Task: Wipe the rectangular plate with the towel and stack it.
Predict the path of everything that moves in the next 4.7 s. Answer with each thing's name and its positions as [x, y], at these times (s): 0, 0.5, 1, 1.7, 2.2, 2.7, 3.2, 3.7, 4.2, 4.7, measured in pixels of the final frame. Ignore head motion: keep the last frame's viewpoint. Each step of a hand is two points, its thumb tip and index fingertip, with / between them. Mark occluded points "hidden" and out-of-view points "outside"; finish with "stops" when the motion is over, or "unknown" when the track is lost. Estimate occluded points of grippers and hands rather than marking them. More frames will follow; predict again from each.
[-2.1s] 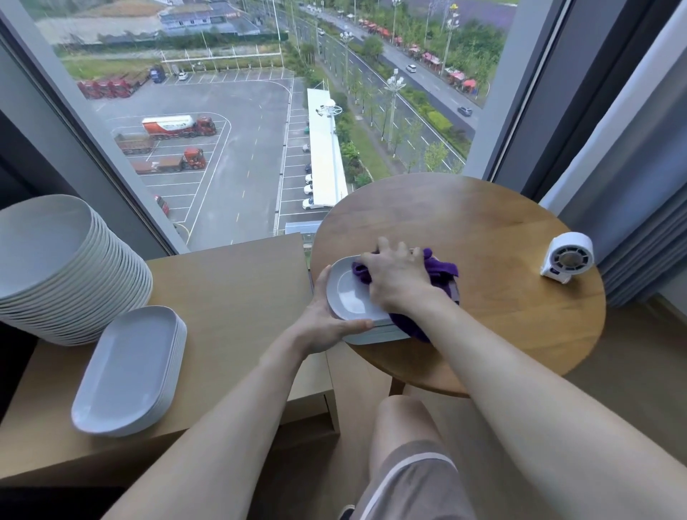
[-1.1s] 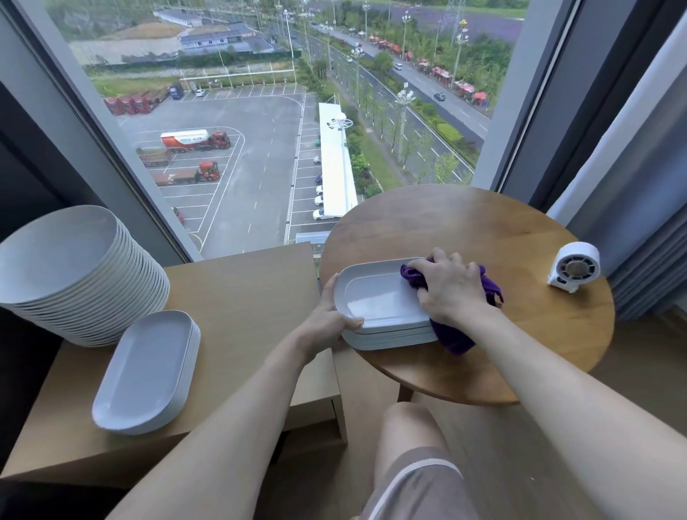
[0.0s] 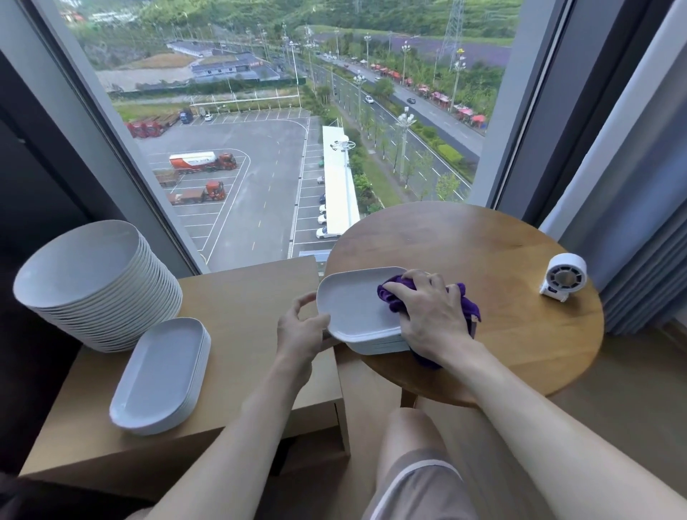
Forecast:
purple towel: [435, 311] [343, 344] [262, 385] [259, 396] [272, 394] [301, 390] [405, 334] [426, 314] [412, 313] [418, 330]
white rounded rectangular plate: [376, 305] [278, 330] [147, 384] [151, 376] stops
left hand: [330, 321]/[319, 297] [237, 375]/[221, 350] [126, 447]/[108, 428] [145, 426]/[121, 432] [152, 413]/[129, 431] [194, 388]/[180, 391] [344, 323]/[325, 310] [379, 334]/[343, 280] [380, 338]/[347, 284] [380, 339]/[349, 284]
right hand: [401, 306]/[388, 282] [325, 345]/[307, 315] [243, 381]/[225, 353] [243, 391]/[223, 365] [258, 387]/[237, 362] [285, 382]/[266, 354] [393, 318]/[380, 290] [396, 309]/[407, 278] [375, 312]/[363, 287] [392, 330]/[364, 319]

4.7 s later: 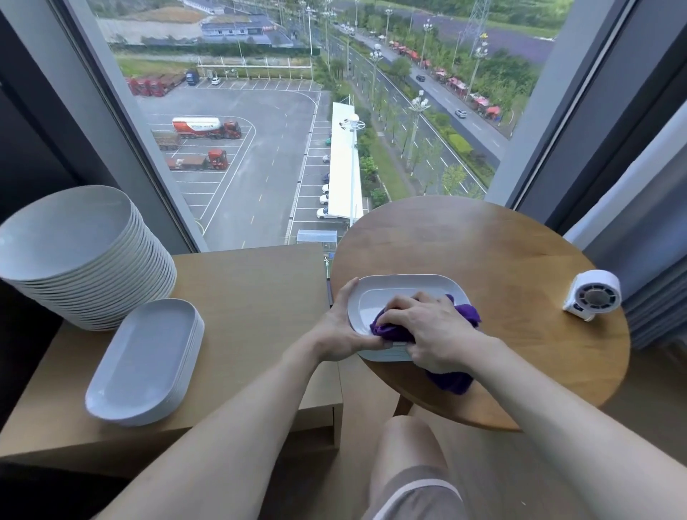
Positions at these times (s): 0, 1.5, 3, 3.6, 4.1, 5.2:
purple towel: [435, 341] [477, 336] [490, 336] [438, 306] [481, 332] [455, 344]
right hand: [405, 338]/[375, 323] [457, 335]/[417, 314] [467, 326]/[433, 307] [377, 332]/[364, 300] [444, 323]/[418, 311] [419, 342]/[394, 323]

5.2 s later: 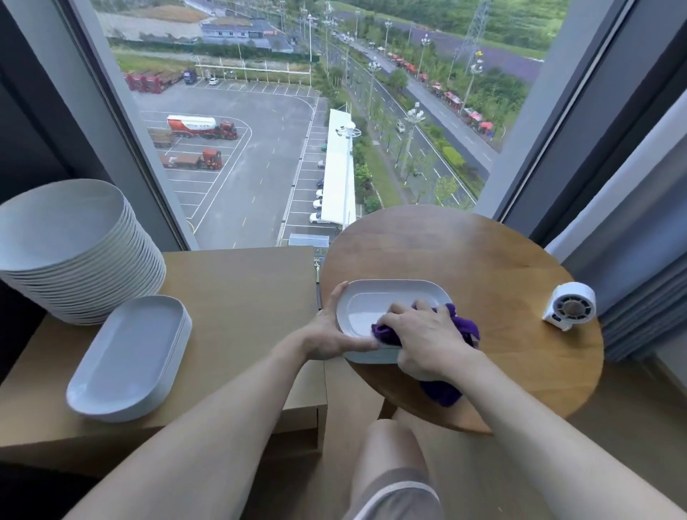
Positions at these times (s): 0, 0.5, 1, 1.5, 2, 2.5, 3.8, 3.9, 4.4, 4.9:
purple towel: [438, 348] [462, 336] [461, 334] [456, 334] [425, 342] [289, 377] [288, 423] [303, 417] [420, 352] [422, 327]
white rounded rectangular plate: [394, 311] [392, 310] [391, 311] [387, 310] [334, 312] [178, 337] [124, 352] stops
left hand: [379, 349]/[348, 284] [376, 343]/[340, 281] [349, 318]/[340, 297] [336, 317]/[333, 295] [276, 337]/[272, 312] [121, 404]/[101, 377] [142, 412]/[106, 429] [173, 410]/[140, 421] [354, 336]/[330, 313] [374, 345]/[343, 284]
right hand: [403, 345]/[380, 326] [422, 321]/[420, 303] [421, 321]/[420, 308] [425, 328]/[414, 299] [409, 346]/[395, 306] [275, 378]/[259, 336] [277, 415]/[260, 376] [292, 406]/[277, 367] [414, 337]/[410, 298] [396, 317]/[407, 283]

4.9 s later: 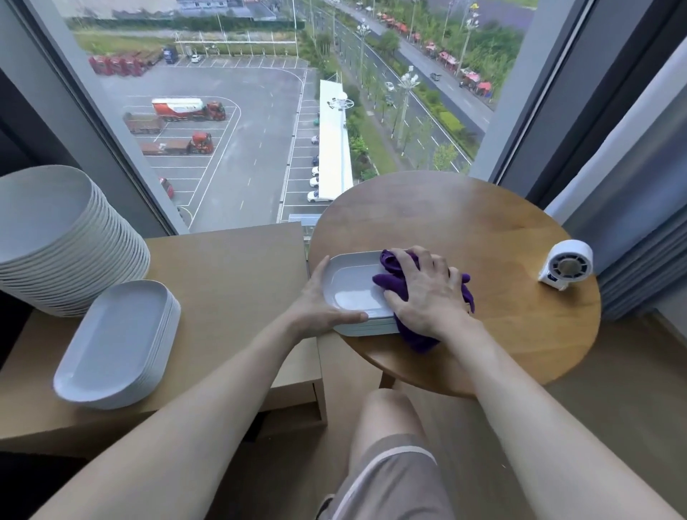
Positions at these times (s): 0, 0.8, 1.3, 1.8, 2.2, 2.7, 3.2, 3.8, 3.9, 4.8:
purple towel: [413, 297] [385, 300] [421, 319] [401, 304] [388, 313] [441, 325] [417, 298] [383, 311] [387, 312] [423, 322]
right hand: [386, 288]/[396, 252] [357, 309]/[327, 295] [403, 319]/[394, 278] [373, 278]/[373, 260] [365, 303]/[330, 298] [418, 308]/[386, 295] [389, 275]/[380, 257] [365, 313]/[334, 301] [368, 309]/[337, 299] [405, 296]/[416, 277]

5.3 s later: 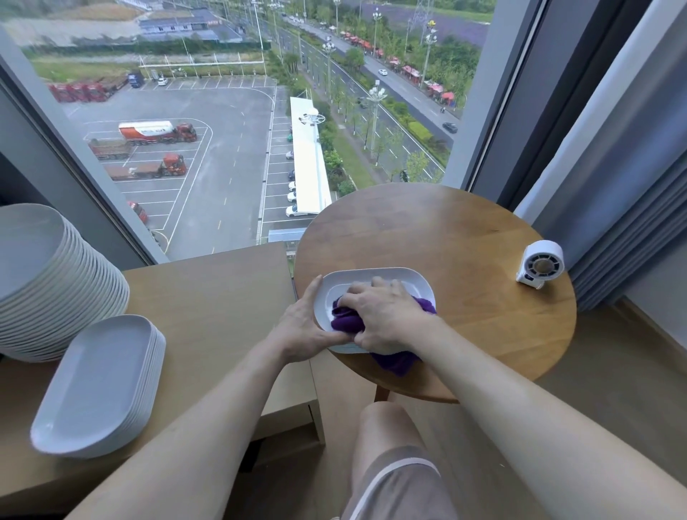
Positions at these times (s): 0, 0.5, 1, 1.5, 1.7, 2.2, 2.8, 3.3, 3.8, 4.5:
purple towel: [386, 330] [424, 327] [400, 318] [407, 329] [403, 330] [401, 327] [396, 322] [329, 344] [233, 418] [226, 433]
white rounded rectangular plate: [375, 301] [370, 298] [364, 295] [365, 295] [365, 294] [364, 291] [357, 290] [250, 301] [70, 385] [92, 382]
left hand: [357, 337]/[322, 275] [358, 333]/[318, 277] [360, 330]/[311, 279] [329, 318]/[314, 282] [323, 309]/[311, 290] [315, 308]/[321, 312] [307, 304]/[302, 292] [195, 356]/[180, 342] [60, 474]/[43, 453] [92, 444]/[81, 443]
right hand: [351, 331]/[338, 303] [397, 306]/[394, 284] [366, 312]/[349, 288] [383, 319]/[372, 285] [380, 318]/[372, 285] [378, 323]/[374, 287] [376, 321]/[372, 281] [311, 343]/[316, 298] [224, 424]/[215, 371] [214, 436]/[203, 385]

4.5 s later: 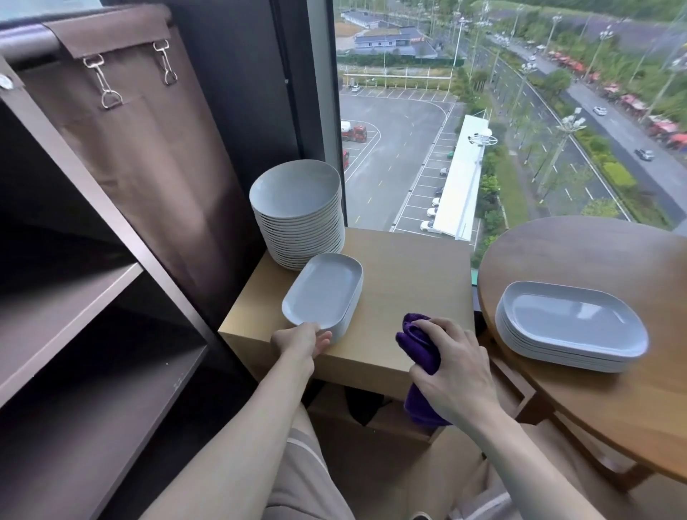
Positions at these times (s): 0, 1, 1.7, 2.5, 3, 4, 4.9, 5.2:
purple towel: [424, 367] [610, 345] [580, 335] [621, 361] [608, 336] [639, 347] [557, 340] [573, 333]
left hand: [317, 332]/[310, 328] [531, 335]/[488, 292] [549, 349]/[520, 285] [548, 348]/[520, 283] [554, 349]/[522, 282] [555, 348]/[520, 284] [550, 350]/[522, 280] [561, 345]/[529, 282]
right hand: [415, 364]/[415, 323] [602, 336]/[609, 299] [555, 327]/[551, 288] [605, 357]/[569, 319] [577, 316]/[564, 294] [611, 327]/[594, 302] [533, 318]/[506, 308] [551, 311]/[536, 290]

